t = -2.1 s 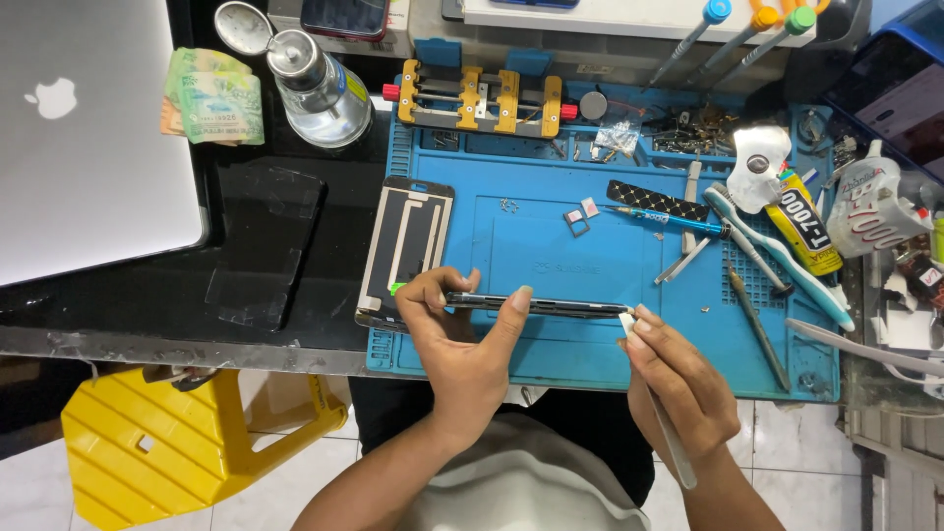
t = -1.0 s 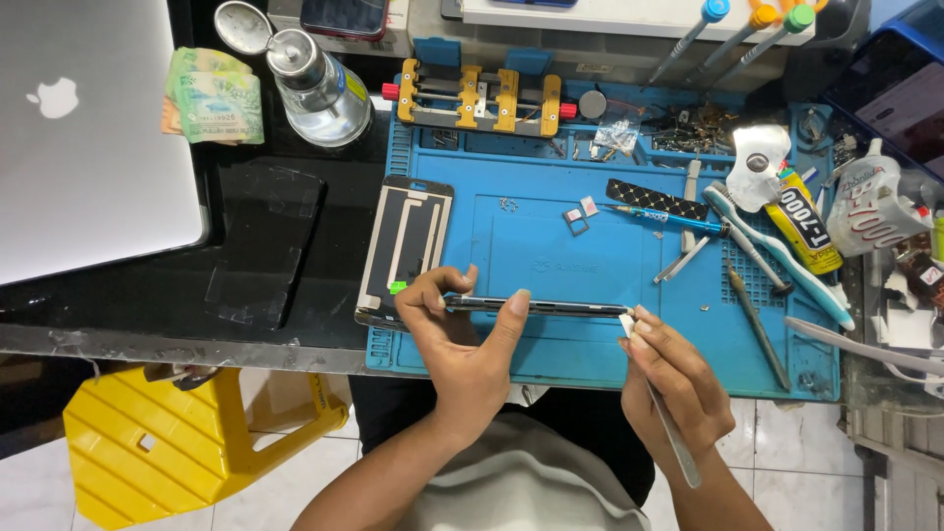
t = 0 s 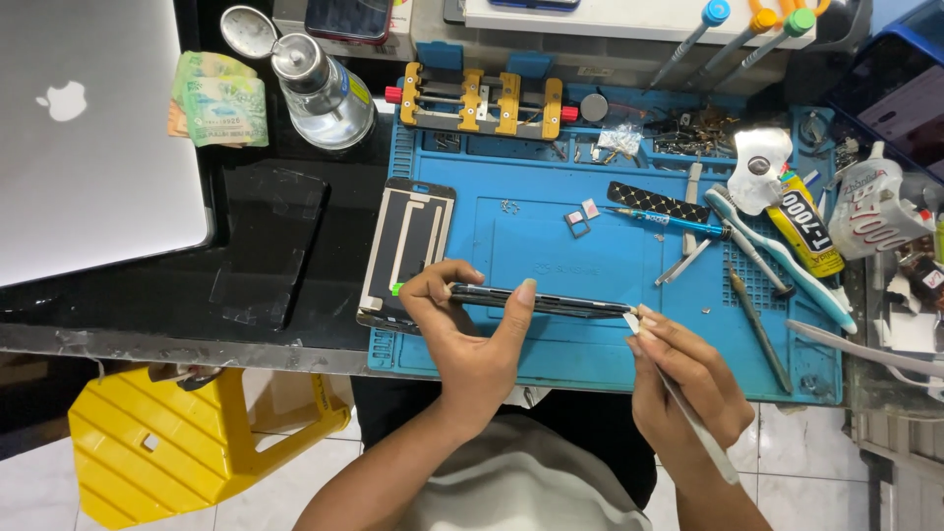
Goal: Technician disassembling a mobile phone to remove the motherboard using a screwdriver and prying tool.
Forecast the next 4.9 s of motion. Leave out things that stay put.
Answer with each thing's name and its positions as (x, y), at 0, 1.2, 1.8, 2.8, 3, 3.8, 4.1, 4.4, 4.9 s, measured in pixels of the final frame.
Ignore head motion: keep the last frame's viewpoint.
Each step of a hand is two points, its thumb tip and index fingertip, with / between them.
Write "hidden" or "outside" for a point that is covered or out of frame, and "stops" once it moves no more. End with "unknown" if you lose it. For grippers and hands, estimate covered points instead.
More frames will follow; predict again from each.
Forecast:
black phone body: (538, 301) (534, 309) (536, 315) (543, 296) (543, 296) (558, 302) stops
flat metal prying tool: (680, 398) (654, 379) (639, 393) (654, 363) (654, 364) (723, 383) (725, 382) (725, 382) (733, 389)
left hand: (522, 288)/(455, 294) (530, 303)/(463, 299) (545, 315)/(468, 310) (574, 314)/(587, 312) (573, 315)/(590, 312) (548, 320)/(586, 313) stops
right hand: (633, 354)/(644, 334) (614, 339)/(592, 314) (623, 333)/(596, 318) (609, 313)/(610, 295) (610, 315)/(612, 294) (655, 345)/(671, 337) (655, 344)/(671, 336) (653, 343)/(669, 338) (649, 352)/(657, 341)

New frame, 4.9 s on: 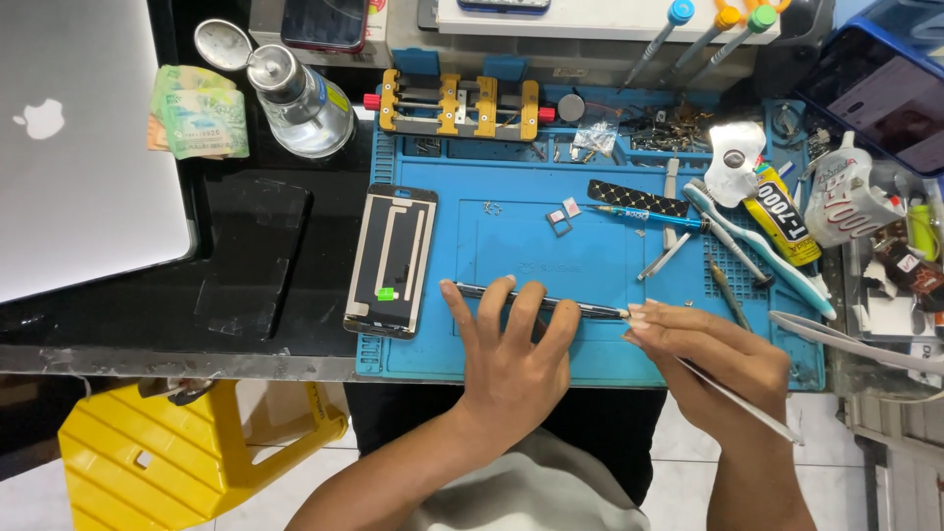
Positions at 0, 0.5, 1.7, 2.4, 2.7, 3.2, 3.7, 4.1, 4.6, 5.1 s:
flat metal prying tool: (711, 379) (670, 396) (705, 390) (705, 392) (708, 385) (664, 399) (662, 395) (662, 391) (710, 372) (707, 366)
left hand: (532, 321)/(568, 313) (532, 319)/(571, 310) (529, 322)/(566, 323) (525, 327)/(566, 325) (527, 326)/(566, 324) (546, 328)/(578, 321) (554, 344)/(588, 322) (562, 326)/(588, 312) (552, 335)/(585, 312) (553, 337)/(584, 312)
right hand: (629, 347)/(636, 335) (626, 351)/(627, 335) (634, 362)/(645, 358) (635, 368)/(643, 357) (637, 373)/(631, 358) (613, 364)/(620, 350) (613, 356)/(626, 347) (611, 349)/(627, 346) (645, 350)/(669, 346) (644, 346)/(664, 339)

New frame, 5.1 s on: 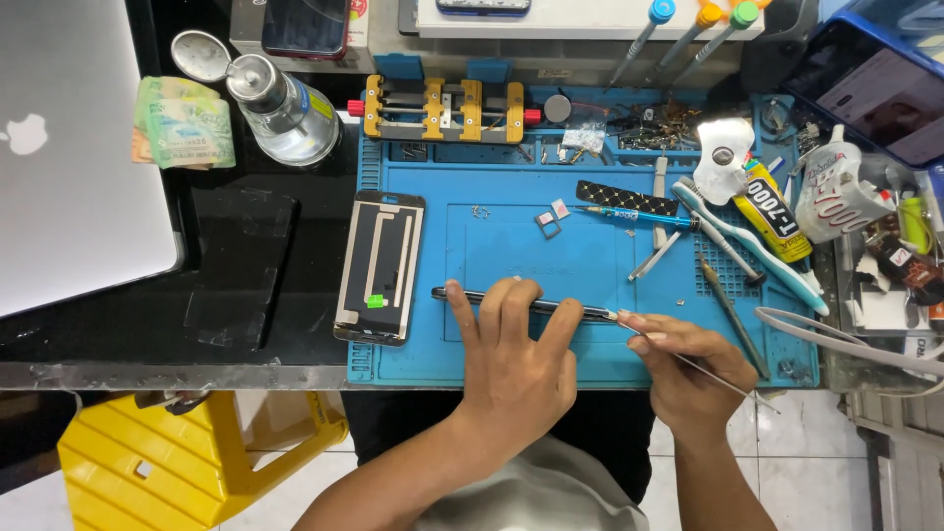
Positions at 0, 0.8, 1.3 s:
flat metal prying tool: (695, 364) (679, 361) (675, 352)

